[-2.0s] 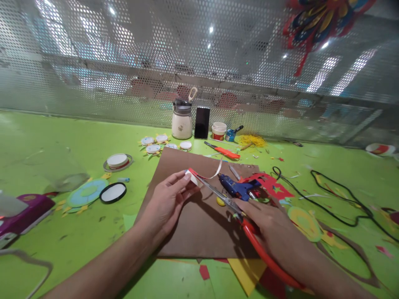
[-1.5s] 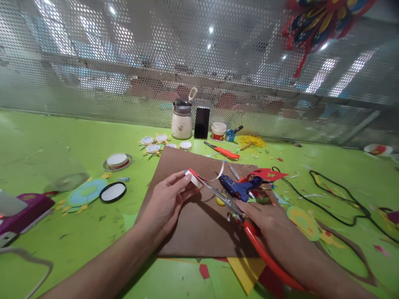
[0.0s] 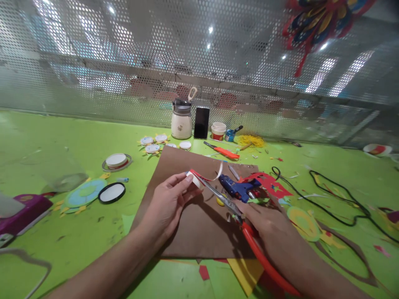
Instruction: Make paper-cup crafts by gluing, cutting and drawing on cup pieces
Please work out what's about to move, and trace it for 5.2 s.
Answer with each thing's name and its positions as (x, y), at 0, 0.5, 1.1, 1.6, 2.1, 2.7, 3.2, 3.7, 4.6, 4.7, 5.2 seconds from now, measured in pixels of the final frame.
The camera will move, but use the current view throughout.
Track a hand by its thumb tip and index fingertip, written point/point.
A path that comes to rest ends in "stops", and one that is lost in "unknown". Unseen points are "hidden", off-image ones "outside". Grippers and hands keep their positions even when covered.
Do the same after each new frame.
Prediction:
left hand: (196, 176)/(194, 176) (193, 176)/(191, 174) (197, 175)/(192, 170) (198, 177)/(193, 173) (193, 175)/(188, 171) (193, 176)/(189, 169) (196, 177)/(196, 172) stops
right hand: (248, 221)/(228, 204) (248, 219)/(228, 204) (247, 222)/(228, 204) (248, 220)/(228, 204) (246, 220)/(228, 207) (246, 219)/(232, 217) (255, 221)/(232, 203) (252, 223)/(230, 206) (253, 220)/(232, 203) stops

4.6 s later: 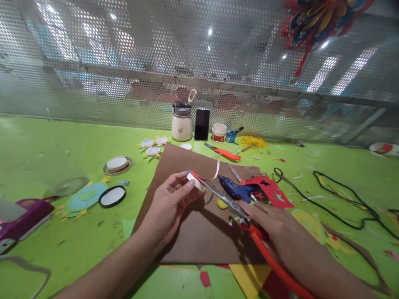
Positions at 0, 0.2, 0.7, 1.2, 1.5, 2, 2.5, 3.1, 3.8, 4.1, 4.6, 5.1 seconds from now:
right hand: (255, 224)/(233, 206) (255, 224)/(233, 207) (258, 224)/(234, 206) (259, 224)/(235, 208) (251, 224)/(232, 216) (249, 227)/(231, 220) (252, 224)/(231, 211) (251, 226)/(230, 213) (251, 223)/(232, 209) (253, 225)/(232, 211) (252, 225)/(232, 209) (253, 224)/(232, 207)

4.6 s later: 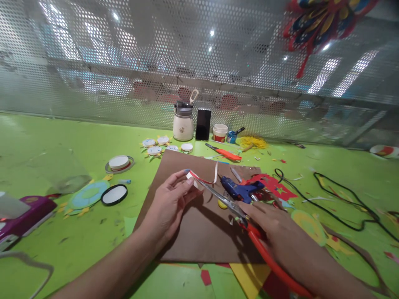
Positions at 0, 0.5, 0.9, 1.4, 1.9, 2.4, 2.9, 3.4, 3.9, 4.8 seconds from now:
red-handled scissors: (245, 218) (245, 218) (245, 217) (246, 218) (247, 219) (246, 219) (246, 219) (246, 217) (246, 218) (246, 205)
right hand: (253, 224)/(233, 209) (253, 223)/(233, 206) (255, 224)/(234, 206) (255, 226)/(233, 207) (256, 225)/(234, 207) (253, 224)/(232, 208) (255, 225)/(234, 207) (257, 225)/(235, 206) (256, 224)/(234, 207) (253, 207)/(241, 194)

